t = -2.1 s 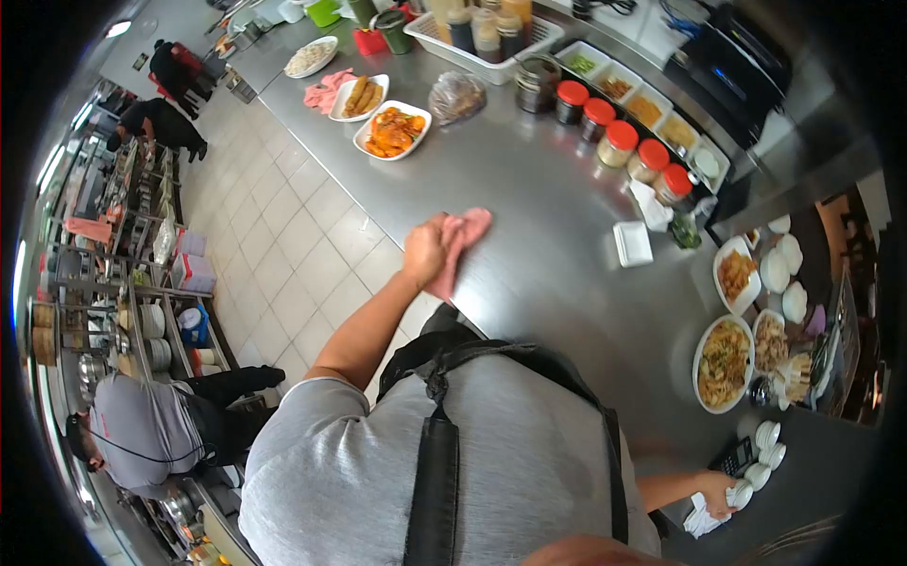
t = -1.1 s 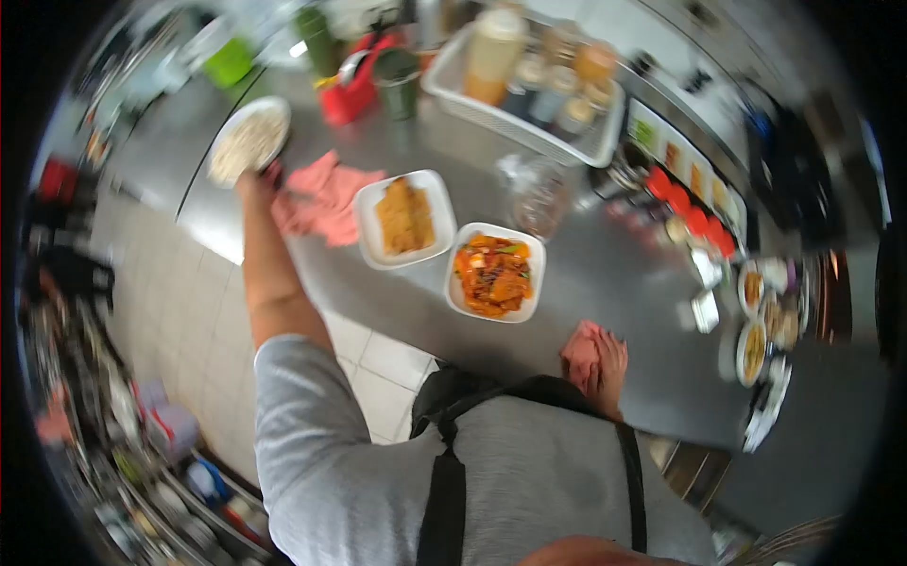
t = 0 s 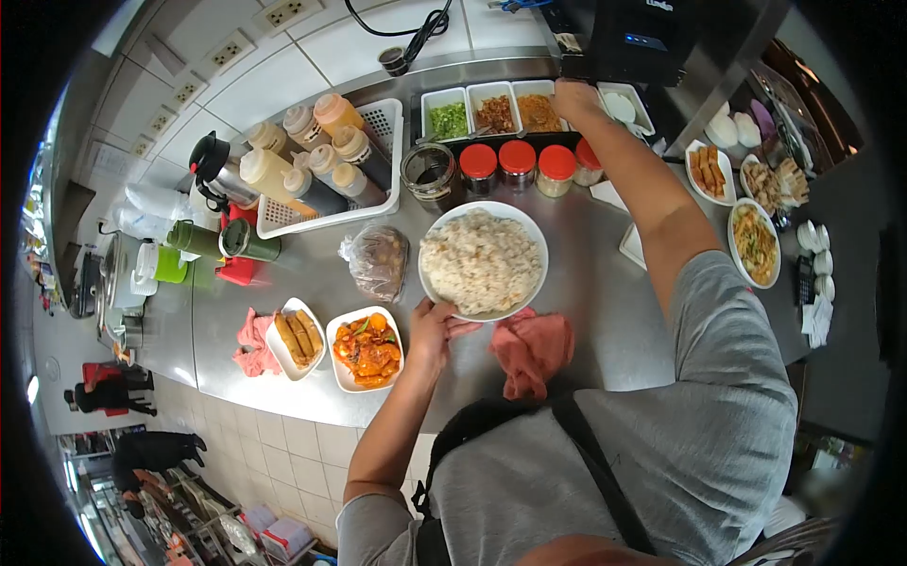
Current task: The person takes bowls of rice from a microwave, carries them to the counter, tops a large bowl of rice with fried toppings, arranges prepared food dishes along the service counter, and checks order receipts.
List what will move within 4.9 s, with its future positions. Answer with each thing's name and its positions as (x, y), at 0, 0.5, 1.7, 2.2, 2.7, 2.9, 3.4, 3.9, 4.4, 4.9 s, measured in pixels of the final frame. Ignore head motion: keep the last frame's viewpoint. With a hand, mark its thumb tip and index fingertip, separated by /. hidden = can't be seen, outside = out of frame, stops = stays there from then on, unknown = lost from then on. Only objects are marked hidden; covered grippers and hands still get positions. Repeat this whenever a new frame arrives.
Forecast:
pink cleaning cloth: (533, 350) (534, 360) (523, 370) stops
large white bowl of rice: (483, 262) (506, 240) (506, 240) (506, 240) (506, 240) (506, 240) (511, 246) (520, 260) (518, 259) (512, 263)
white tub of golden fried topping: (539, 109) (536, 109) (583, 214) (610, 270) (618, 304) stops
metal spoon: hidden (527, 128) (532, 197) (420, 222) (432, 235) (444, 249) (476, 231) (474, 232) (492, 220) (439, 247)
left hand: (452, 303)/(455, 290) (515, 363)/(510, 353) (542, 283)/(557, 242) (440, 266)/(442, 242) (446, 276)/(444, 257) (478, 278)/(461, 263) (497, 280)/(492, 256) (493, 290)/(495, 263) (502, 262)/(507, 240) (457, 317)/(453, 288)
right hand: (558, 93)/(560, 86) (545, 72)/(554, 56) (612, 195)/(613, 174) (636, 250)/(640, 226) (650, 275)/(659, 253) (610, 225)/(607, 210) (557, 208)/(560, 211) (569, 221)/(563, 219) (562, 226)/(562, 221) (645, 262)/(644, 250)

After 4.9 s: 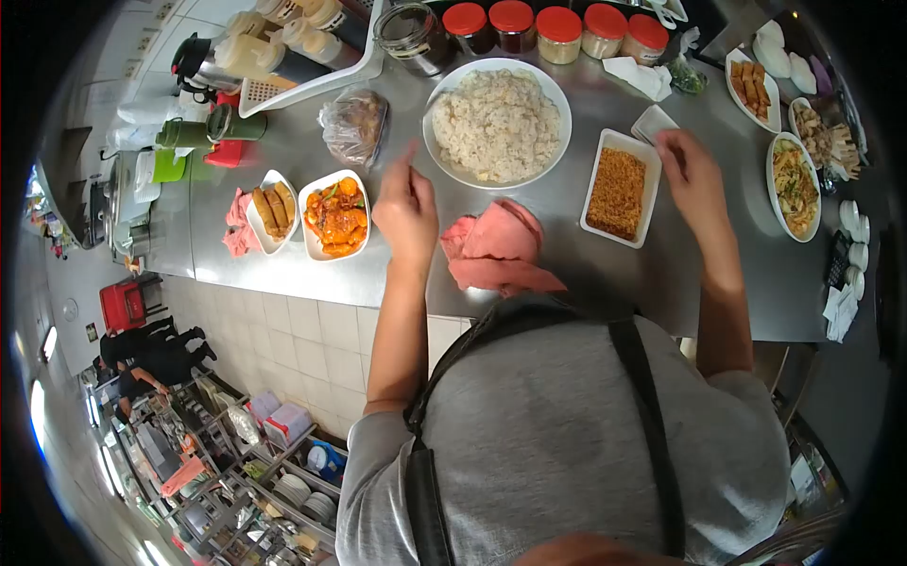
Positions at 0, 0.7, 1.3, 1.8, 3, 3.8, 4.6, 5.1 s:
pink cleaning cloth: (496, 249) (496, 249) (496, 249) (496, 249) (496, 249) (496, 249) (521, 260) (492, 249)
white tub of golden fried topping: (621, 188) (625, 166) (587, 124) (579, 121) (569, 112) (601, 127) outside outside
metal spoon: (428, 113) (437, 103) (551, 131) (541, 126) (518, 102) (445, 92) outside outside
left hand: (418, 176)/(414, 143) (433, 156)/(435, 121) (540, 177)/(553, 136) (524, 166)/(527, 144) (481, 123)/(498, 112) (428, 145)/(434, 120) (515, 245)/(515, 208) (470, 241)/(459, 212)
right hand: (658, 145)/(660, 133) (657, 174)/(663, 173) (614, 132)/(632, 128) (604, 133)/(625, 130) (604, 118)/(617, 120) (633, 135)/(644, 137) outside outside

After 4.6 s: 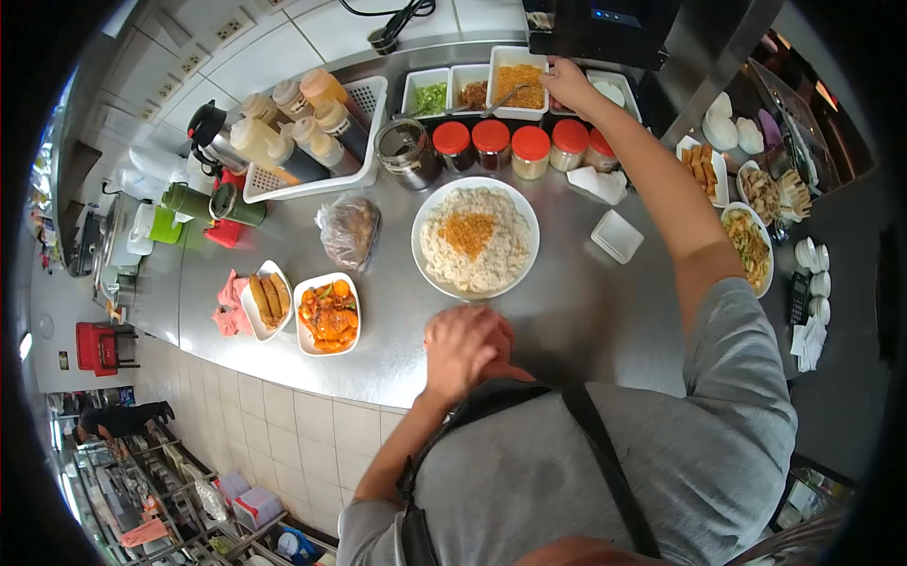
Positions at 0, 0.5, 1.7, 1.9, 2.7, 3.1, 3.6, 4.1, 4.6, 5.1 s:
pink cleaning cloth: (496, 359) (466, 350) (414, 325) (441, 367) (485, 370) (465, 379) (468, 373) stops
large white bowl of rice: (475, 238) (475, 238) (494, 283) (496, 293) (478, 272) stops
small white rectangular dishes: (616, 236) (616, 236) (616, 236) (616, 236) (616, 236) (616, 236) (607, 239) (655, 243) stops
left hand: (491, 346)/(491, 315) (452, 344)/(442, 318) (428, 254)/(426, 258) (427, 317)/(431, 320) (470, 340)/(461, 326) (422, 355)/(419, 341) (479, 373)/(460, 340) (475, 368)/(469, 342) stops
right hand: (534, 74)/(536, 72) (545, 68)/(547, 55) (530, 237)/(520, 231) (550, 268)/(545, 258) (525, 327)/(523, 319) (573, 325)/(564, 310) (605, 259)/(624, 224) (716, 282)/(716, 278) (742, 276)/(742, 270) (712, 271)/(718, 262)

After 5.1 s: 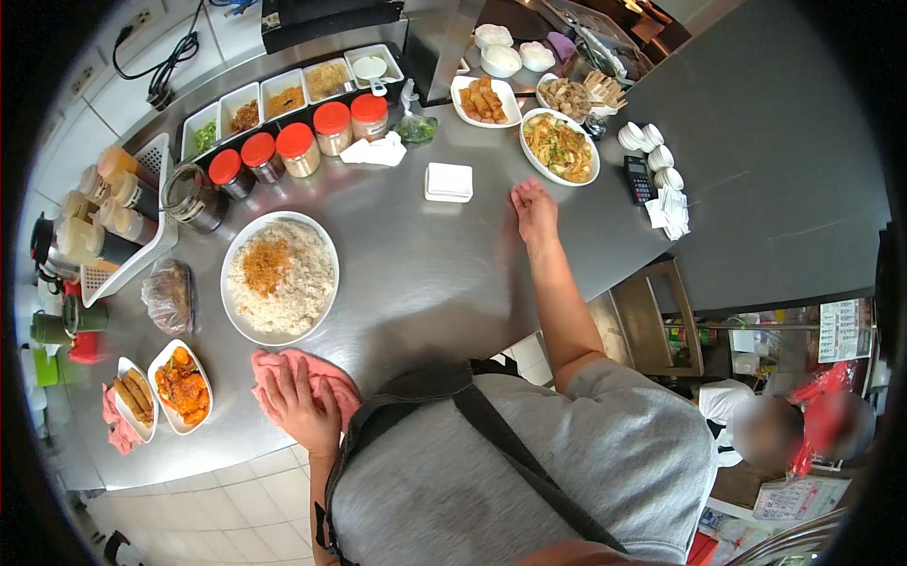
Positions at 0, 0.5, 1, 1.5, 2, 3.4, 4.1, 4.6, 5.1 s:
pink cleaning cloth: (308, 385) (305, 383) (301, 384) (319, 385) (248, 440) (252, 434) (252, 434) (215, 438) (230, 419)
square plate of orange stir-fry: (180, 386) (180, 386) (180, 386) (180, 386) (180, 386) (213, 375) (231, 377) (269, 408) (450, 336)
left hand: (318, 377)/(299, 358) (319, 378)/(301, 357) (318, 376)/(301, 356) (306, 377)/(295, 380) (214, 444)/(214, 449) (208, 415)/(216, 418) (229, 417)/(238, 413) (196, 427)/(199, 413) (221, 399)/(206, 377)
right hand: (524, 185)/(530, 175) (495, 114)/(492, 115) (589, 165)/(604, 177) (486, 165)/(510, 139) (282, 366)/(264, 361) (315, 326)/(315, 320) (261, 375)/(258, 358) (323, 411)/(316, 387) (479, 352)/(478, 341)

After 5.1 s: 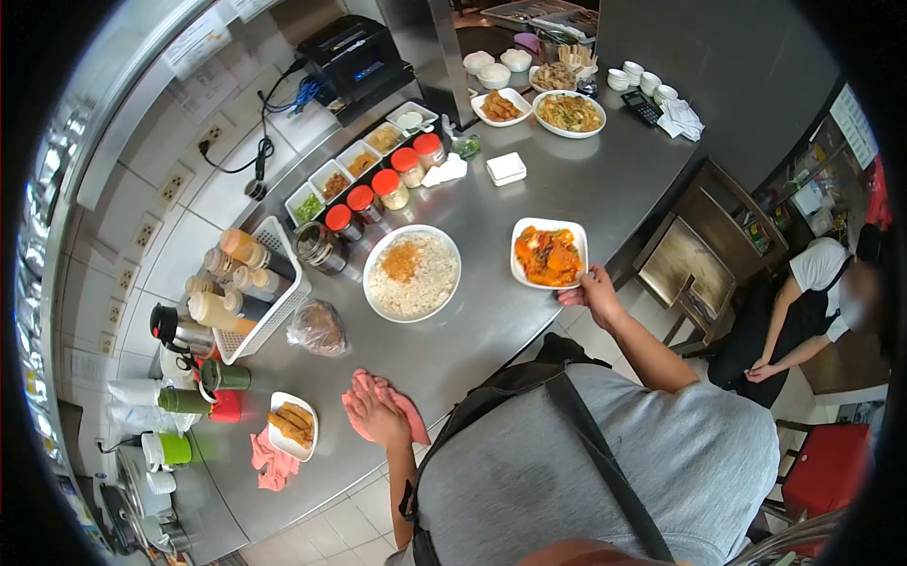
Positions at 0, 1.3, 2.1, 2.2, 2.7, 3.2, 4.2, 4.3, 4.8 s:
pink cleaning cloth: (391, 408) (438, 375) (448, 389) (446, 395) (444, 391) (444, 389) (444, 395) (444, 390) (445, 384)
square plate of orange stir-fry: (550, 253) (522, 35) (482, 46) stops
small bowl of white rice: (493, 75) (493, 75) (493, 75) (493, 75) (493, 75) (468, 72) (437, 67) stops
small bowl of white rice: hidden (479, 56) (479, 56) (479, 56) (479, 56) (479, 56) (457, 62) (451, 61) (449, 61)
small bowl of white rice: (479, 62) (479, 62) (479, 62) (479, 62) (479, 62) (445, 65) (425, 59) stops
left hand: (382, 386)/(365, 372) (414, 347)/(391, 352) (407, 357)/(391, 373) (405, 366)/(390, 379) (408, 368)/(390, 377) (409, 367)/(390, 376) (408, 369)/(389, 380) (408, 366)/(388, 375) (409, 360)/(393, 371)
right hand: (580, 269)/(577, 265) (539, 38)/(533, 43) (503, 44)/(504, 49) (501, 39)/(506, 43) (513, 71)/(511, 75) (474, 70)/(472, 70) (462, 67)/(458, 64) (463, 69)/(460, 67) (498, 45)/(504, 59)

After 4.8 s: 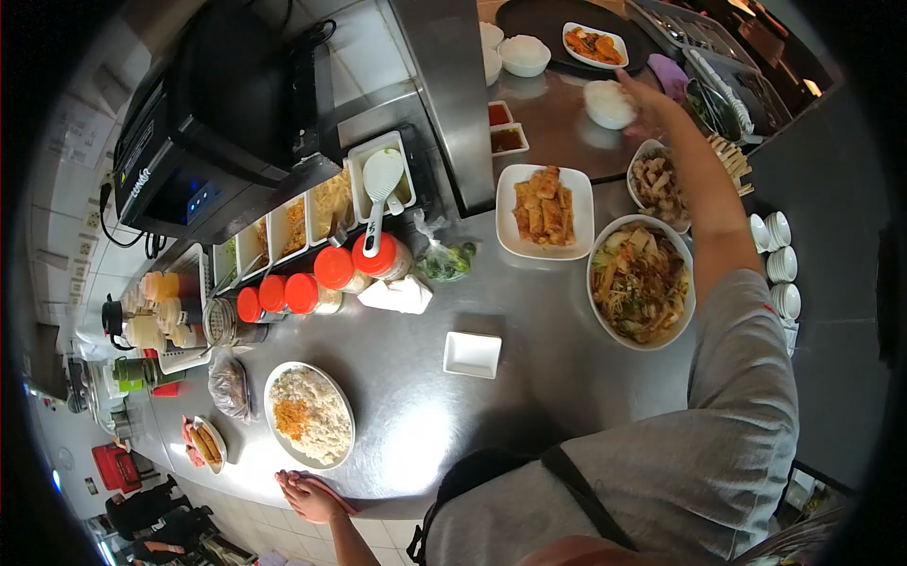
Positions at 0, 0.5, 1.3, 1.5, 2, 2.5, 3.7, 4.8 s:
stack of paper receipts: (789, 337) (789, 337) (789, 337) (789, 337) (789, 337) (789, 337) (789, 337) (632, 394)
large bowl of stir-fried noodles: (641, 282) (641, 282) (641, 282) (641, 282) (641, 282) (587, 229) (602, 244) (602, 244)
square plate of small spring rolls: (544, 211) (544, 211) (611, 113) (619, 108) stops
small bowl of white rice: (609, 103) (529, 89) stops
right hand: (616, 68)/(615, 90) (568, 143)/(562, 148) (649, 107)/(639, 109) (653, 111)/(650, 116) (693, 323)/(675, 319) (601, 279)/(586, 269) (689, 305)/(736, 287) (636, 414)/(649, 393)

